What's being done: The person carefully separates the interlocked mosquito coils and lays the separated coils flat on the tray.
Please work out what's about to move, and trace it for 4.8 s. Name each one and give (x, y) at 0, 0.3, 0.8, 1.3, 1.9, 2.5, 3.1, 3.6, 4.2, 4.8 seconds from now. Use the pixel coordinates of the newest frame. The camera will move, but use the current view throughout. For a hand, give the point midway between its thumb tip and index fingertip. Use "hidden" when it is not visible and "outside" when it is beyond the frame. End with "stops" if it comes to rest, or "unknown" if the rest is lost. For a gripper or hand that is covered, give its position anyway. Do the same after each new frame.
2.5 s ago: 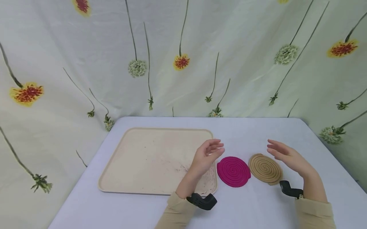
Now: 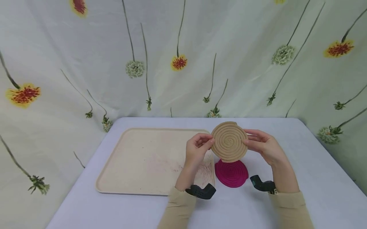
tan interlocked mosquito coil pair: (229, 142) (217, 140) (209, 145) (208, 140) (208, 141) (209, 142) (210, 144) stops
left hand: (206, 139) (193, 137) (193, 138) (198, 137) (200, 140) (201, 140) (201, 142) stops
right hand: (236, 136) (227, 134) (210, 142) (203, 140) (203, 141) (204, 142) (204, 144) (204, 146) (205, 144) (207, 144)

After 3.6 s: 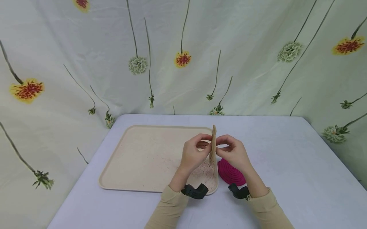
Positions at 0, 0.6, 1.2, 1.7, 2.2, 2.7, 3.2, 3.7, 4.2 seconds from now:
right hand: (208, 144) (209, 142) (210, 143) (210, 142) (211, 138) (211, 138) (212, 139) (212, 137) (213, 136)

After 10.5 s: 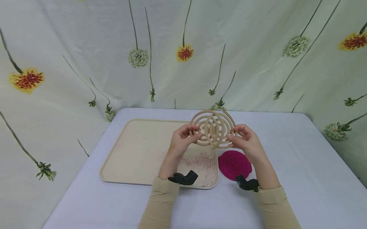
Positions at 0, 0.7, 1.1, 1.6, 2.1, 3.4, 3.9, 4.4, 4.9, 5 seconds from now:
tan interlocked mosquito coil pair: (213, 129) (214, 137) (214, 134) (214, 127) (215, 126) (216, 125) (218, 140) (219, 136) stops
left hand: (193, 132) (192, 139) (192, 136) (193, 130) (194, 128) (195, 128) (197, 139) (196, 135) stops

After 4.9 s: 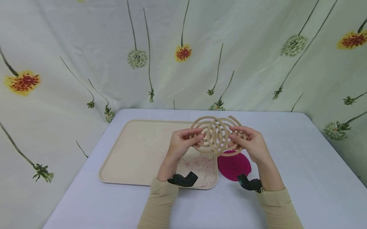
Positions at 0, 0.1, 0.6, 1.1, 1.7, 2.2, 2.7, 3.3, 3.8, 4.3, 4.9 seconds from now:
tan interlocked mosquito coil pair: (217, 135) (216, 135) (215, 130) (216, 136) (215, 143) (215, 141) (215, 153) (216, 146) (219, 138) (219, 140) (218, 143)
left hand: (195, 134) (194, 133) (194, 129) (195, 136) (196, 137) (196, 136) (195, 146) (197, 139) (200, 131) (200, 133) (199, 135)
right hand: (223, 133) (222, 133) (220, 127) (220, 139) (218, 138) (218, 136) (217, 146) (218, 140) (221, 130) (221, 133) (220, 135)

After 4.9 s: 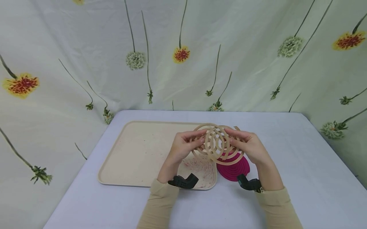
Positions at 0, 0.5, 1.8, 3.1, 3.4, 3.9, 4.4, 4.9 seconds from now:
tan interlocked mosquito coil pair: (216, 144) (218, 138) (216, 137) (214, 137) (214, 135) (214, 146) (215, 145) (217, 152)
right hand: (218, 136) (221, 129) (219, 129) (218, 128) (219, 127) (220, 144) (219, 140) (220, 146)

